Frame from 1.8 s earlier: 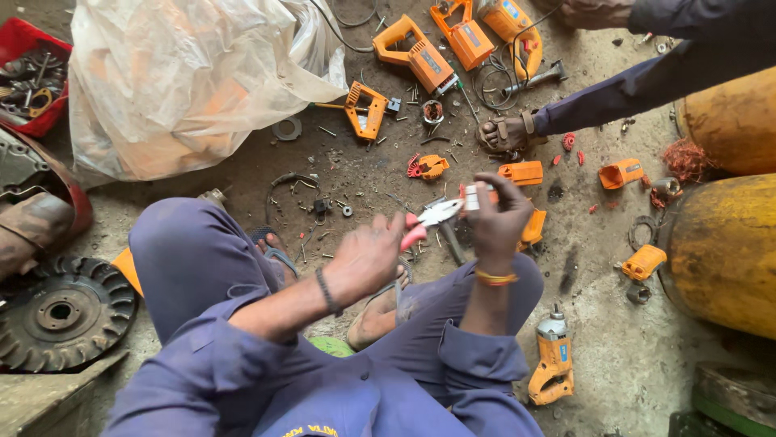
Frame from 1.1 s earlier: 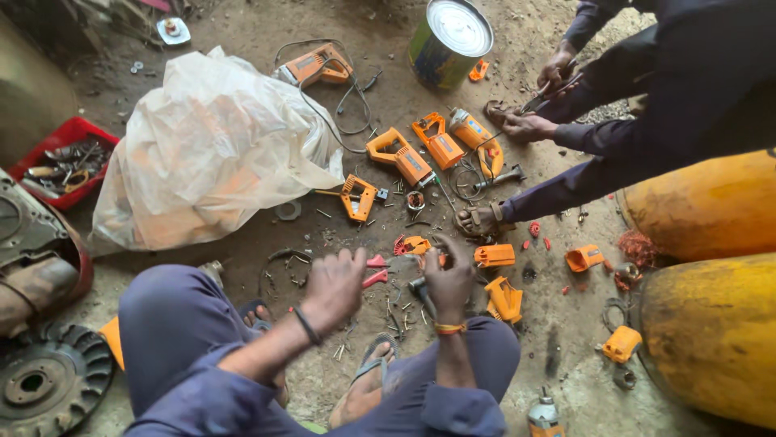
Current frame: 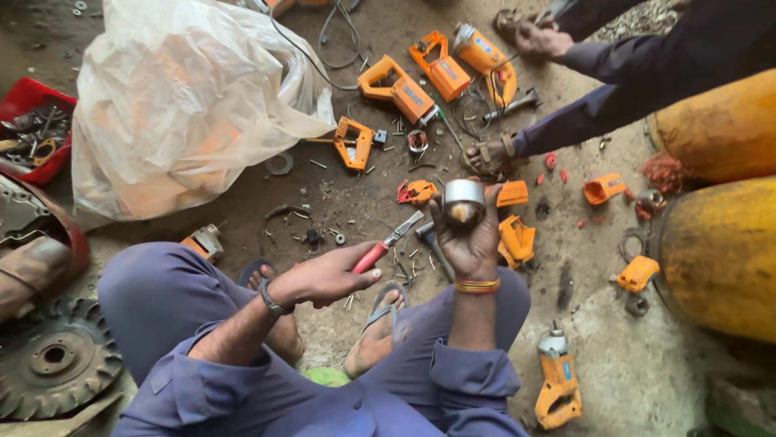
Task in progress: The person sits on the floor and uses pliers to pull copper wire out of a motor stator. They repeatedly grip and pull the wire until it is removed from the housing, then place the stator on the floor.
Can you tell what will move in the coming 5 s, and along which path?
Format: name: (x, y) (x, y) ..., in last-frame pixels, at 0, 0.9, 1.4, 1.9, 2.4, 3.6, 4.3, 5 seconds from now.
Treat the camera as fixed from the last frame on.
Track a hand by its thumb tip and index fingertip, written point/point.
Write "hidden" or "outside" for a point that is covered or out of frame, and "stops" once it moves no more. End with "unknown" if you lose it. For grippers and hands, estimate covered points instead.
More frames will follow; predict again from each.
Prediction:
red-handled pliers: (381, 248) (396, 239) (417, 258) (422, 264) (417, 258) (421, 272) (412, 261) (399, 265)
metal motor stator: (463, 203) (431, 201) (459, 200) (470, 210) (448, 207) (486, 211) (448, 209) (430, 215)
bunch of copper wire: (462, 212) hidden hidden (468, 221) (444, 215) (471, 222) (442, 216) (426, 224)
left hand: (380, 276)/(384, 251) (399, 269)/(399, 223) (420, 289)/(408, 278) (422, 293)/(414, 272) (422, 284)/(413, 268) (412, 302)/(410, 278) (417, 291)/(404, 269) (404, 287)/(393, 268)
right hand: (500, 189)/(465, 183) (449, 191)/(433, 182) (493, 179)/(481, 175) (493, 198)/(469, 192) (467, 195)/(451, 194) (513, 202)/(493, 196) (478, 197)/(456, 193) (446, 202)/(429, 201)

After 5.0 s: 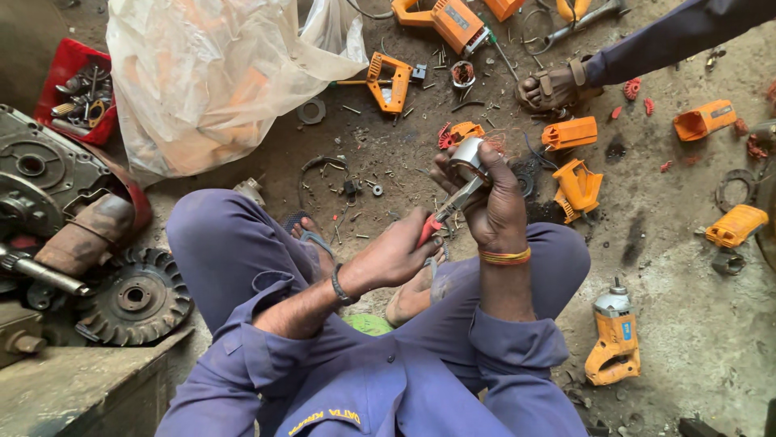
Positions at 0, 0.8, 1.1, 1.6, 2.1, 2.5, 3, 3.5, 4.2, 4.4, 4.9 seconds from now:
red-handled pliers: (435, 220) (372, 176) (427, 215) (434, 213) (438, 212) (432, 211) (456, 220) (457, 214) (461, 211) (472, 225) (473, 214)
metal motor stator: (470, 163) (530, 158) (486, 160) (477, 157) (486, 148) (473, 150) (494, 154) (496, 150) (526, 157) (515, 153) (509, 144)
bunch of copper wire: (466, 174) (527, 165) (483, 169) (469, 164) (479, 159) (465, 160) (487, 165) (494, 162) (525, 145) (517, 168) (513, 158)
left hand: (440, 244)/(429, 223) (370, 227)/(382, 210) (403, 256)/(433, 217) (432, 252)/(442, 217) (419, 260)/(443, 221) (424, 245)/(418, 223) (442, 251)/(436, 238) (441, 248)/(440, 227) (441, 242)/(438, 215) (466, 273)/(471, 257) (457, 252)/(459, 239)
right hand: (490, 147)/(469, 146) (553, 140)/(534, 137) (503, 140)/(485, 139) (497, 138)/(473, 137) (497, 143)/(488, 136) (488, 141)/(471, 137) (518, 131)/(498, 135) (517, 138)/(501, 135) (519, 131)/(544, 121) (536, 134)/(523, 127) (531, 123)/(515, 125)

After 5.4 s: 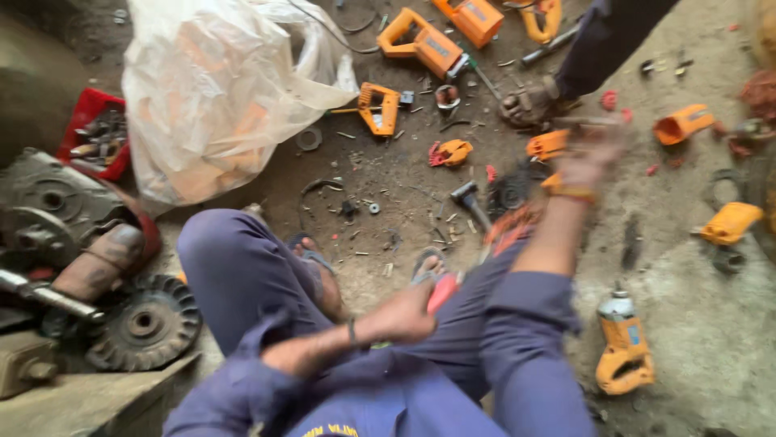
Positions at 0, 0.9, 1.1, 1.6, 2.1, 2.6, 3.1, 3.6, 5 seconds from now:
red-handled pliers: (446, 284) (385, 261) (415, 237) (434, 214) (410, 210) (413, 204) (428, 203) (425, 209) (396, 265)
metal motor stator: (588, 136) (488, 154) (481, 155) (469, 156) (494, 146) (481, 149) (470, 149) (465, 152) (535, 145)
bunch of copper wire: (509, 228) (384, 218) stops
left hand: (431, 303)/(435, 281) (403, 269)/(395, 258) (420, 263)/(417, 226) (443, 240)/(436, 190) (415, 236)/(416, 203) (407, 245)/(423, 224) (417, 250)/(435, 207) (436, 242)/(407, 217) (404, 277)/(402, 264)
right hand: (614, 105)/(598, 107) (496, 135)/(486, 133) (493, 132)/(477, 137) (497, 125)/(461, 139) (520, 119)/(497, 122) (506, 121)/(485, 129) (495, 124)/(466, 132) (480, 128)/(460, 137) (565, 115)/(532, 122)

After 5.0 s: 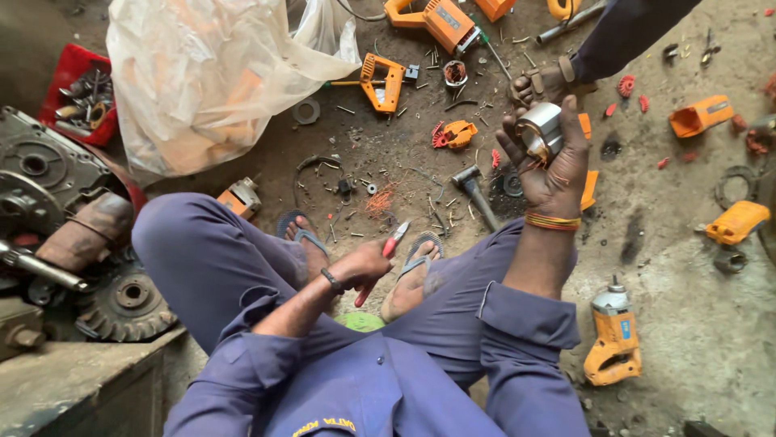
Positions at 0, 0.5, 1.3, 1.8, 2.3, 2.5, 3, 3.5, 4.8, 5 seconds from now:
red-handled pliers: (388, 249) (441, 197) (414, 252) (385, 242) (331, 177) (314, 161) (286, 167) stops
metal motor stator: (541, 131) (493, 138) (575, 119) (517, 131) (515, 137) (507, 136) (458, 139) (475, 120) (482, 127) (451, 137)
left hand: (396, 261)/(395, 247) (440, 229)/(442, 171) (418, 267)/(407, 255) (398, 250)/(391, 248) (333, 199)/(321, 179) (319, 178)/(292, 143) (454, 152)/(445, 129) (425, 155)/(432, 155) (420, 192)/(419, 186) (442, 176)/(436, 161)
right hand: (576, 100)/(540, 105) (519, 111)/(497, 117) (614, 89)/(579, 93) (549, 100)/(519, 103) (548, 106)/(509, 111) (541, 106)/(506, 110) (471, 128)/(465, 109) (514, 94)/(483, 89) (525, 106)/(485, 95) (515, 122)/(456, 100)

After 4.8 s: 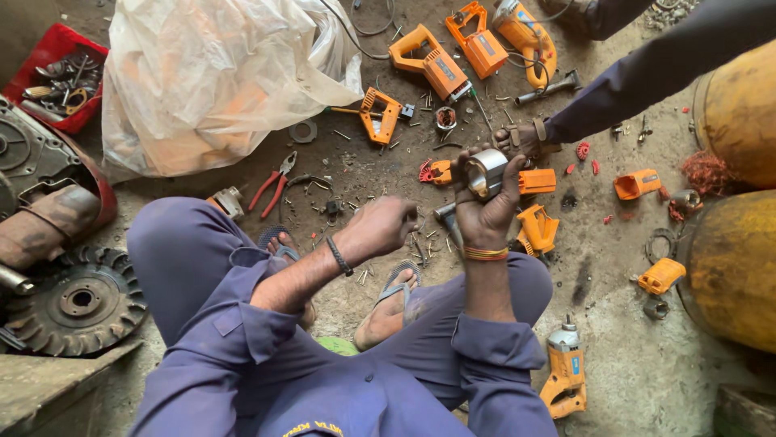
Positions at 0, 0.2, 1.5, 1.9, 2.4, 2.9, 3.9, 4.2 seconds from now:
metal motor stator: (486, 172) (461, 178) (447, 176) (451, 168) (422, 187) (403, 186) hidden hidden
left hand: (421, 224)/(420, 218) (449, 212)/(444, 197) (420, 185)/(437, 174) (373, 169)/(370, 157) (369, 201)/(365, 182) (359, 212)/(344, 194) (372, 229)/(357, 210) (357, 228)/(344, 209)
right hand: (526, 160)/(491, 145) (522, 174)/(468, 146) (424, 195)/(498, 136) (460, 177)/(461, 133) (430, 158)/(413, 161) (416, 154)/(395, 159) (405, 421)/(371, 391) (348, 415)/(321, 380)

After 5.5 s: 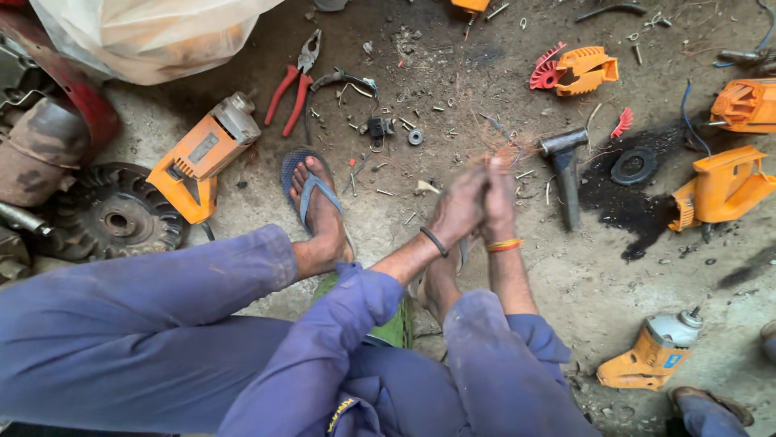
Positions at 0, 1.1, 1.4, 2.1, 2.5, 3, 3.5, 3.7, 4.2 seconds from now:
bunch of copper wire: (503, 155) (658, 243) (568, 230) (568, 218) (554, 212) (492, 198) (460, 170) (465, 171) (479, 170)
left hand: (485, 182)/(493, 166) (473, 130)/(479, 107) (482, 138)/(490, 129) (573, 147)/(578, 141) (549, 224)/(594, 174) (502, 153)/(519, 174) (476, 118)/(470, 158) (488, 120)/(478, 156) (509, 135)/(507, 141)
right hand: (502, 151)/(478, 154) (664, 257)/(625, 282) (567, 234)/(557, 239) (573, 190)/(563, 195) (571, 183)/(556, 183) (484, 179)/(507, 168) (668, 87)/(688, 36) (658, 99)/(658, 71) (463, 176)/(466, 170)

